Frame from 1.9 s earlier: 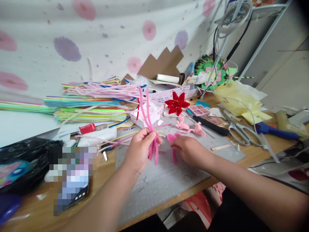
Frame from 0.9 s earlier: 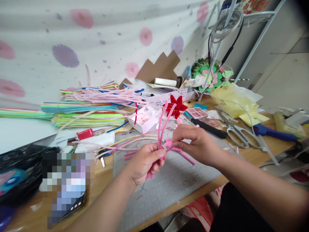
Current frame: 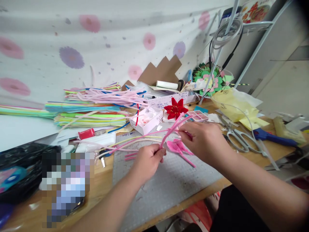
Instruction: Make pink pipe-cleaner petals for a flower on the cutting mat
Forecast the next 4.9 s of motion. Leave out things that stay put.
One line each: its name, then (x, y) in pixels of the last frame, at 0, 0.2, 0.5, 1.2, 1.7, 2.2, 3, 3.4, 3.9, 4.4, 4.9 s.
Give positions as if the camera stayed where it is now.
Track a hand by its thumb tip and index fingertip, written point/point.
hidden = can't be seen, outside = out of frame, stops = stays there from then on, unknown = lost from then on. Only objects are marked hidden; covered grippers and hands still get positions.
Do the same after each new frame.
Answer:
pink pipe-cleaner bundle: (162, 144) (164, 144) (162, 141) (161, 139) (157, 138) (154, 140) (145, 139) (151, 141) (151, 144) (154, 143) (156, 144)
left hand: (166, 148)/(164, 159) (167, 149)/(164, 160) (165, 145)/(166, 154) (163, 144)/(164, 149) (160, 141)/(160, 145) (158, 140)/(156, 142) (149, 136)/(147, 141) (155, 140)/(154, 144) (153, 138)/(152, 140) (159, 140)/(160, 143) (162, 143)/(166, 144)
right hand: (184, 133)/(186, 140) (177, 141)/(174, 144) (169, 148)/(165, 149) (162, 144)/(163, 149) (165, 143)/(162, 146) (168, 149)/(159, 145) (164, 163)/(161, 161) (152, 158)/(157, 164) (155, 154)/(155, 162) (158, 150)/(157, 162) (160, 148)/(159, 162)

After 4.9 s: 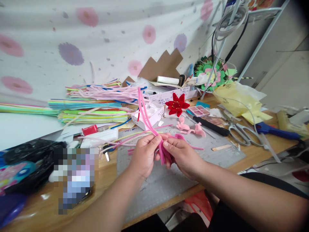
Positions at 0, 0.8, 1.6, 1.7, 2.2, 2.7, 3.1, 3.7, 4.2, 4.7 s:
pink pipe-cleaner bundle: (158, 138) (158, 137) (160, 139) (160, 140) (147, 132) (160, 136) (159, 135) (161, 136) stops
left hand: (164, 136)/(168, 138) (162, 135)/(164, 141) (162, 138)/(168, 139) (163, 138)/(169, 139) (153, 130)/(155, 133) (163, 136)/(163, 139) (163, 137)/(164, 140) (166, 139)/(165, 140) (166, 140)/(165, 143) (166, 138)/(167, 140)
right hand: (162, 141)/(161, 155) (167, 167)/(163, 166) (158, 151)/(160, 158) (157, 150)/(160, 159) (159, 156)/(163, 161) (165, 148)/(165, 152) (164, 147)/(167, 154) (165, 148)/(166, 151) (168, 150)/(170, 156) (165, 156)/(166, 159)

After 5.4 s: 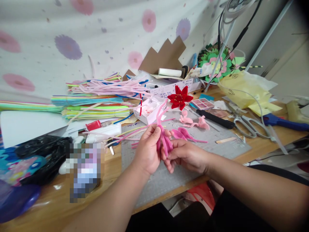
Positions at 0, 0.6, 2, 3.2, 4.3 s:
pink pipe-cleaner bundle: (161, 131) (162, 129) (181, 124) (179, 125) (177, 126)
left hand: (161, 127)/(161, 131) (163, 128)/(163, 131) (178, 138)/(180, 150) (174, 134)/(176, 146) (172, 135)/(178, 144)
right hand: (166, 158)/(165, 158) (161, 148)/(167, 154) (176, 123)/(177, 131) (174, 126)/(175, 136) (175, 125)/(178, 130)

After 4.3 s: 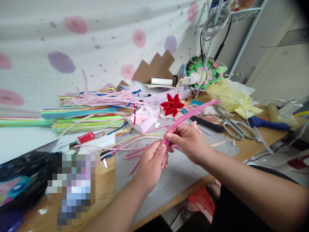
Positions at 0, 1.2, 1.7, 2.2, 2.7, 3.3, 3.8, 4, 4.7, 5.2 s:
pink pipe-cleaner bundle: (168, 135) (170, 137) (170, 136) (173, 133) (174, 132) (181, 122) (170, 133) (171, 131) (170, 139) (170, 137)
left hand: (164, 144)/(171, 153) (167, 146)/(167, 153) (172, 150)/(167, 154) (171, 148)/(168, 152) (174, 152)/(168, 156) (178, 171)/(172, 172) (174, 152)/(178, 153) (175, 152)/(175, 163) (165, 143)/(175, 156) (167, 145)/(172, 152)
right hand: (165, 135)/(170, 139) (166, 138)/(173, 143) (167, 137)/(173, 141) (169, 133)/(173, 138) (170, 132)/(174, 137) (176, 123)/(181, 129) (167, 135)/(172, 139) (167, 132)/(172, 137) (168, 139)/(172, 144) (165, 139)/(171, 144)

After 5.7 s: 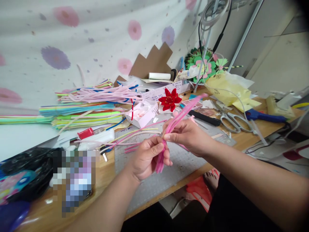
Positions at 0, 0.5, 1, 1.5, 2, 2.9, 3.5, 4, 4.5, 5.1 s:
pink pipe-cleaner bundle: (166, 135) (166, 137) (172, 152) (166, 140) (166, 148) (176, 159) (172, 146) (172, 143) (170, 138) (162, 133)
left hand: (166, 145)/(164, 148) (165, 145)/(163, 150) (169, 154)/(166, 158) (162, 144)/(163, 147) (168, 150)/(164, 154) (173, 160)/(174, 166) (173, 151)/(169, 158) (165, 151)/(165, 157) (168, 144)/(166, 150) (162, 144)/(163, 148)
right hand: (163, 137)/(166, 141) (165, 138)/(167, 142) (172, 151)/(170, 155) (170, 143)/(173, 146) (171, 153)/(168, 151) (186, 152)/(178, 152) (176, 151)/(175, 154) (169, 148)/(173, 148) (173, 140)/(170, 137) (170, 138)/(170, 143)

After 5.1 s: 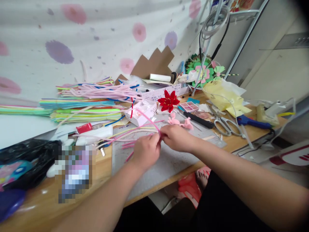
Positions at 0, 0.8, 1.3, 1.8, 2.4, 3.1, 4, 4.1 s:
pink pipe-cleaner bundle: (160, 134) (168, 140) (165, 142) (165, 144) (167, 144) (168, 147) stops
left hand: (160, 144)/(160, 148) (167, 142)/(168, 142) (166, 145)/(168, 147) (167, 147)/(167, 148) (169, 153)/(164, 150) (170, 159)/(164, 157) (167, 151)/(166, 153) (167, 151)/(165, 153)
right hand: (167, 139)/(167, 144) (172, 139)/(172, 141) (170, 139)/(170, 143) (168, 142)/(168, 144) (169, 147)/(168, 146) (171, 152)/(170, 150) (170, 151)/(169, 147) (170, 151)/(169, 147)

